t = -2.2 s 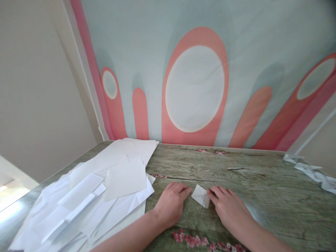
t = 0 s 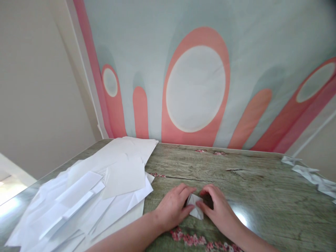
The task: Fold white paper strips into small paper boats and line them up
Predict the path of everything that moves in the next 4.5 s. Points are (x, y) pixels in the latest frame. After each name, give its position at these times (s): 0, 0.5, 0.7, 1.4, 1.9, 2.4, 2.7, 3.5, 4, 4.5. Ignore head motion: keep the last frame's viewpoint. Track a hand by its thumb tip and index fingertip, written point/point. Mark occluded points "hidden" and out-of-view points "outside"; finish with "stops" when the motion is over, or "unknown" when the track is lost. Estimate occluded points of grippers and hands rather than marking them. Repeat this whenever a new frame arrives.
small folded white paper: (196, 206) (197, 197) (198, 196) (196, 198) (196, 195) (196, 195) (196, 195) (197, 195) (198, 194) (196, 192)
left hand: (192, 208)/(197, 192) (194, 196)/(193, 190) (194, 196)/(191, 195) (188, 202)/(192, 198) (191, 201)/(192, 203) (190, 196)/(188, 196) (190, 196)/(186, 196) (191, 203)/(198, 199) (192, 207)/(199, 199) (191, 207)/(197, 197)
right hand: (200, 201)/(202, 198) (198, 203)/(197, 195) (197, 205)/(195, 197) (206, 200)/(202, 205) (204, 203)/(202, 208) (203, 196)/(206, 204) (203, 196)/(208, 202) (203, 196)/(208, 201) (205, 195)/(208, 201) (208, 204)/(198, 201)

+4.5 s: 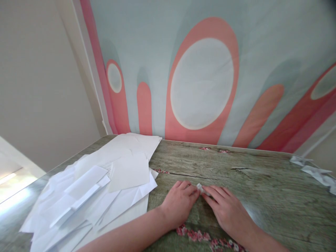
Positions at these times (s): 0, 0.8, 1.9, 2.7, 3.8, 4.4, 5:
left hand: (195, 203)/(201, 194) (196, 203)/(201, 193) (194, 201)/(201, 192) (192, 199)/(201, 194) (185, 198)/(192, 193) (189, 198)/(198, 192) (187, 198)/(199, 193)
right hand: (213, 200)/(202, 197) (211, 199)/(202, 197) (212, 195)/(205, 191) (206, 196)/(200, 194) (207, 196)/(202, 192) (208, 197)/(202, 191) (213, 194)/(207, 189)

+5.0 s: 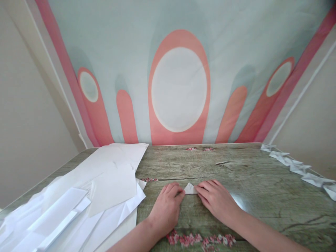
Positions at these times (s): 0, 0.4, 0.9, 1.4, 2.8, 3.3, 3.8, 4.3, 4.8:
small folded white paper: (190, 189) (189, 191) (188, 196) (188, 203) (188, 205) (190, 203) (189, 205) (188, 203) (188, 201)
left hand: (177, 204)/(188, 197) (181, 201)/(189, 197) (187, 203)/(192, 196) (191, 207)/(193, 193) (191, 209)/(192, 195) (186, 202)/(191, 190) (185, 203)/(193, 196) (186, 205)/(191, 201) (184, 200)/(186, 190)
right hand: (202, 195)/(195, 191) (199, 195)/(193, 191) (196, 198)/(188, 195) (193, 203)/(188, 193) (192, 203)/(189, 199) (196, 199)/(187, 197) (197, 204)/(186, 201) (195, 207)/(188, 206) (193, 199)/(194, 205)

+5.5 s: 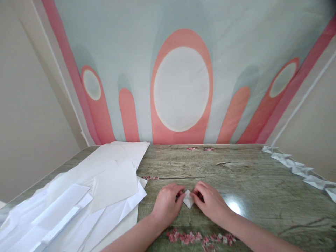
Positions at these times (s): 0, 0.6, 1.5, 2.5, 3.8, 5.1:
left hand: (183, 196)/(187, 191) (184, 194)/(187, 196) (183, 204)/(189, 196) (184, 204)/(188, 195) (183, 203)/(187, 194) (181, 203)/(187, 192)
right hand: (194, 193)/(197, 198) (193, 193)/(198, 198) (196, 194)/(194, 196) (194, 200)/(191, 198) (199, 198)/(190, 195) (196, 196)/(188, 190)

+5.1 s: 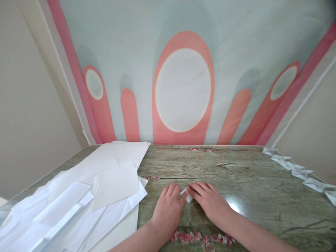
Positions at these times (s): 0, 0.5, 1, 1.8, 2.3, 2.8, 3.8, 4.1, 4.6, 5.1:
small folded white paper: (187, 195) (187, 195) (187, 195) (188, 195) (189, 195) (189, 194) (190, 209) (192, 196) stops
left hand: (181, 203)/(187, 192) (182, 202)/(184, 196) (175, 201)/(184, 198) (178, 197)/(187, 196) (183, 195)/(185, 198) (184, 192)/(182, 196) (189, 199)/(191, 193) (190, 204)/(190, 197) (185, 202)/(188, 204) (186, 201)/(187, 203)
right hand: (196, 196)/(188, 190) (196, 197)/(187, 190) (198, 199)/(190, 195) (197, 198)/(191, 195) (196, 195)/(193, 197) (195, 195)/(198, 203) (197, 206)/(190, 207) (198, 197)/(195, 199) (197, 200)/(197, 204) (196, 199)/(195, 205)

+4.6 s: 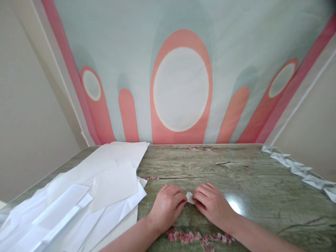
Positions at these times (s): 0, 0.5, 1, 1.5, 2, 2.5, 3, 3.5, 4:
left hand: (185, 201)/(187, 203) (186, 201)/(186, 203) (185, 197)/(185, 199) (184, 197)/(183, 196) stops
right hand: (196, 200)/(196, 203) (195, 199)/(195, 204) (193, 195)/(198, 201) (194, 194)/(198, 199) (193, 196)/(194, 193) (192, 196)/(189, 196) stops

